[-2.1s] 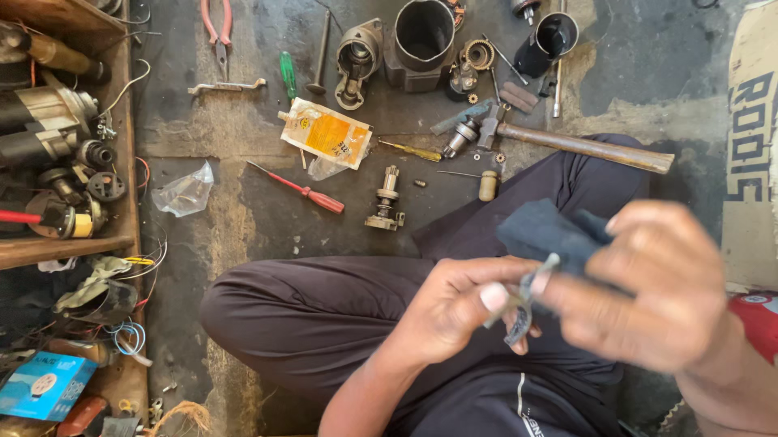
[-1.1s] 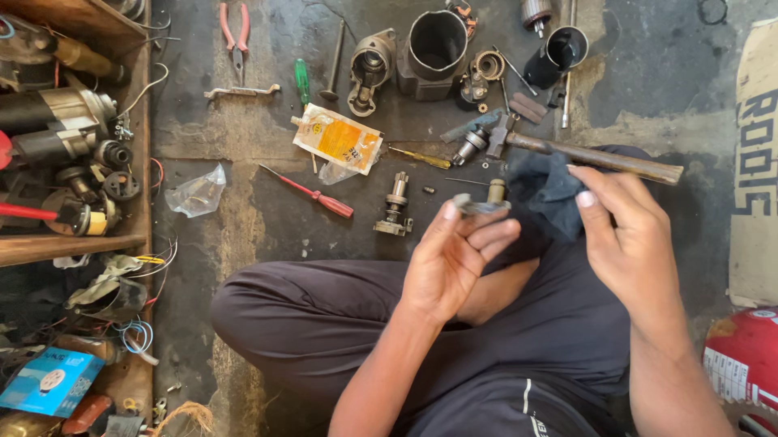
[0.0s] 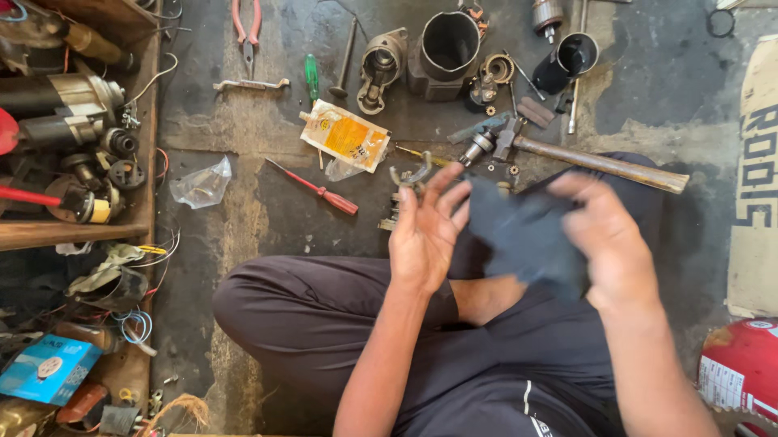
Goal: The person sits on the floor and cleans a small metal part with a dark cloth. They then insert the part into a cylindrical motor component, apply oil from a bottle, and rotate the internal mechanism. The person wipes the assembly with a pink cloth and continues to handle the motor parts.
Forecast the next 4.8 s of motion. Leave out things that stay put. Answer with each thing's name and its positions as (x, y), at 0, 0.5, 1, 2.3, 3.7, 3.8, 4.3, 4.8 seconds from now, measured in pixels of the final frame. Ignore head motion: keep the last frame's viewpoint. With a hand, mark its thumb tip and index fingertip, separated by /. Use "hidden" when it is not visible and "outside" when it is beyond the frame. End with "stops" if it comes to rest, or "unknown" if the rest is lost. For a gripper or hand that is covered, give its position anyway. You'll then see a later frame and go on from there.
small metal fork lever: (411, 178) (456, 192) (473, 196) (463, 196) (460, 201) (454, 196) (428, 175) (480, 202)
dark cloth: (525, 237) (511, 210) (513, 200) (487, 205) (469, 191) (477, 210) (495, 254) (492, 174)
left hand: (400, 186)/(449, 167) (443, 200)/(438, 190) (461, 218)/(463, 201) (463, 208)/(461, 205) (463, 218)/(437, 202) (454, 214)/(435, 193) (420, 194)/(427, 183) (470, 216)/(482, 209)
right hand: (590, 203)/(557, 185) (521, 228)/(517, 214) (519, 222)/(515, 205) (480, 291)/(500, 278) (465, 278)/(460, 225) (460, 289)/(474, 268) (530, 221)/(507, 220) (499, 219)/(492, 185)

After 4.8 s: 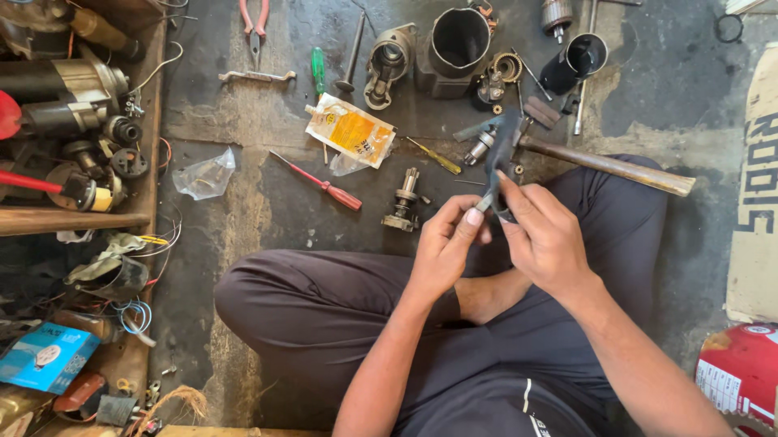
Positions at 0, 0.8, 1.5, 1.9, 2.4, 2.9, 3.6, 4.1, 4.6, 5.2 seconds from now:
small metal fork lever: (487, 198) (489, 217) (486, 231) (474, 232) (459, 202) (477, 200) (501, 222) (497, 226) (506, 243) (514, 237)
dark cloth: (502, 170) (482, 199) (530, 232) (528, 180) (501, 219) (571, 179) (494, 223) (560, 218) (531, 198) (546, 200)
left hand: (478, 212)/(489, 206) (480, 217)/(480, 211) (476, 230)/(474, 216) (461, 239)/(481, 233) (446, 218)/(455, 203) (468, 213)/(475, 203) (485, 232)/(487, 218) (484, 242)/(497, 225) (502, 246)/(502, 226) (493, 235)/(501, 213)
right hand: (506, 216)/(502, 182) (496, 230)/(485, 209) (576, 227)/(555, 194) (588, 179)/(566, 200) (551, 211)/(525, 202) (494, 214)/(492, 204) (542, 231)/(517, 207) (552, 249)/(563, 224) (519, 222)/(522, 210) (521, 262)/(539, 258)

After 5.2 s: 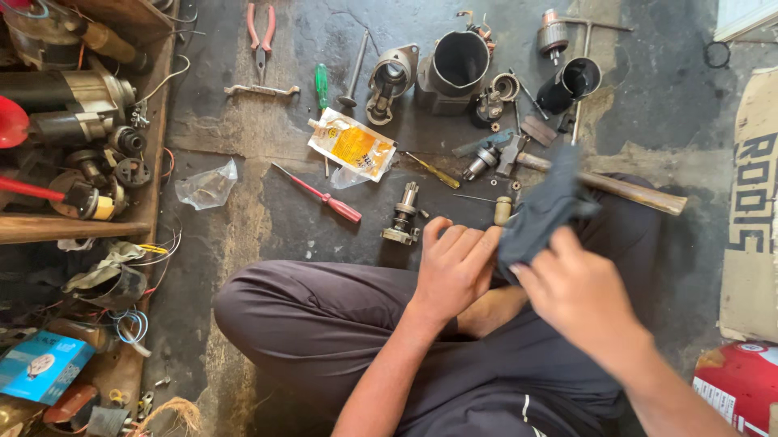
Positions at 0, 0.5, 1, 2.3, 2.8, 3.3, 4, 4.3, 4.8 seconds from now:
small metal fork lever: (513, 251) (519, 246) (381, 165) (479, 220) (461, 230) (431, 221) (431, 221) (433, 220) (438, 215)
dark cloth: (543, 216) (519, 252) (696, 144) (621, 114) stops
left hand: (492, 249)/(500, 228) (497, 268)/(508, 251) (374, 184)/(369, 168) (407, 222)/(374, 201) (410, 210)/(385, 200) (408, 213)/(391, 203) (416, 213)/(400, 203) (419, 214)/(402, 204) (420, 202)/(406, 202)
right hand: (520, 276)/(537, 272) (519, 286)/(536, 277) (585, 172)/(591, 164) (483, 236)/(488, 220) (470, 238)/(469, 220) (444, 226)/(440, 211) (441, 224)/(436, 211) (441, 223)/(437, 212) (433, 231)/(425, 216)

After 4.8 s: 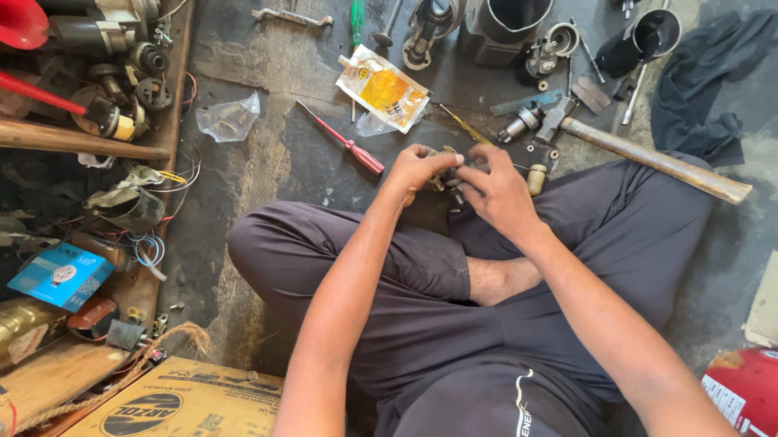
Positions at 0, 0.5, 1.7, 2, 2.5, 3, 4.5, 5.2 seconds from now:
small metal fork lever: (474, 175) (480, 170) (523, 162) (517, 163) (507, 164) (500, 165) (524, 195) (518, 200)
starter drive gear assembly: (449, 177) (462, 173) (494, 167) (496, 168) (500, 170) (492, 172) (500, 188) (507, 177)
left hand: (456, 158)/(440, 157) (452, 168)/(455, 153) (479, 156)/(500, 162) (480, 158)/(502, 164) (490, 157)/(494, 156) (491, 157)/(491, 159) (485, 156)/(497, 142) (492, 162)/(503, 140)
right hand: (466, 190)/(461, 172) (470, 171)/(474, 157) (526, 172)/(528, 150) (521, 172)/(522, 153) (510, 172)/(511, 158) (500, 169)/(504, 161) (517, 204)/(528, 184) (516, 211)/(529, 204)

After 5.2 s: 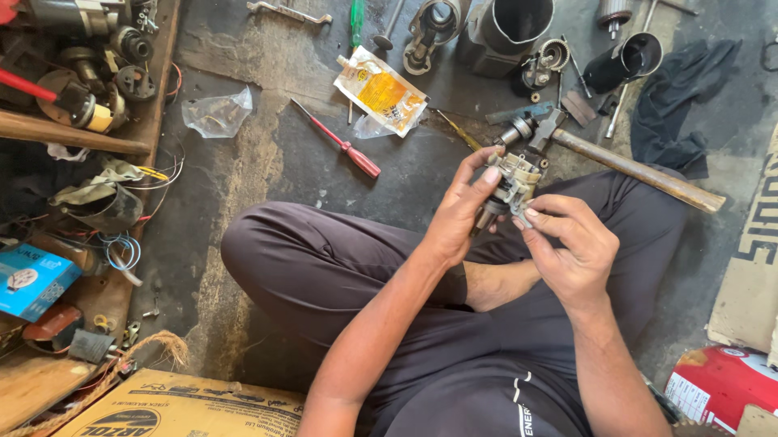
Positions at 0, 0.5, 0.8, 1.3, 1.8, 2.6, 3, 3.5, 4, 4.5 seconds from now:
small metal fork lever: (520, 211) (520, 217) (513, 206) (509, 203) (513, 198) (550, 203) (530, 210) (516, 182) (512, 181) (507, 168)
starter drive gear assembly: (507, 188) (506, 191) (504, 184) (501, 191) (505, 191) (508, 194) (495, 201) (490, 193) (487, 194) (483, 199)
left hand: (492, 174)/(500, 152) (500, 185)/(510, 161) (504, 180)/(498, 152) (498, 179)/(503, 163) (498, 181)/(507, 169) (525, 220)/(513, 167) (490, 169)/(505, 167) (500, 183)/(493, 166) (496, 175)/(488, 165) (484, 159)/(478, 156)
right hand: (518, 222)/(532, 216) (523, 227)/(537, 221) (517, 222)/(527, 216) (503, 216)/(524, 182) (513, 208)/(525, 178) (503, 227)/(513, 199) (489, 231)/(504, 193) (493, 221)/(491, 199) (484, 214)/(481, 197) (492, 208)/(478, 206)

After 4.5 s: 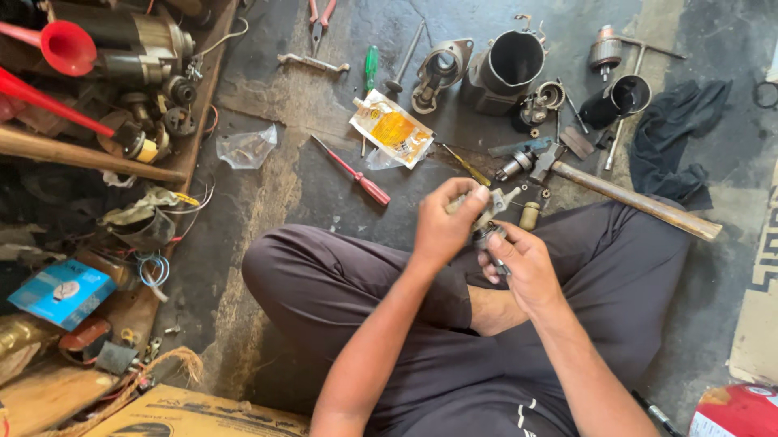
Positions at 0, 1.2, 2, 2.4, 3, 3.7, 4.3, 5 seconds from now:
starter drive gear assembly: (484, 226) (384, 176) (364, 156) (400, 158) (444, 160) (457, 229) (464, 203) (462, 198)
small amber oil bottle: (190, 8) (190, 8) (190, 8) (190, 8) (419, 44) (609, 215) (575, 211) (560, 212)
left hand: (483, 189)/(479, 187) (374, 135)/(358, 146) (379, 140)/(358, 151) (419, 157)/(394, 164) (453, 171)/(433, 159) (455, 254)/(480, 183) (463, 226)/(474, 176) (463, 215)/(468, 175)
right hand: (493, 235)/(480, 233) (527, 211)/(529, 199) (381, 104)/(384, 89) (189, 19)/outside (414, 76)/(422, 27) (593, 232)/(598, 207) (560, 228)/(559, 204) (546, 228)/(547, 207)

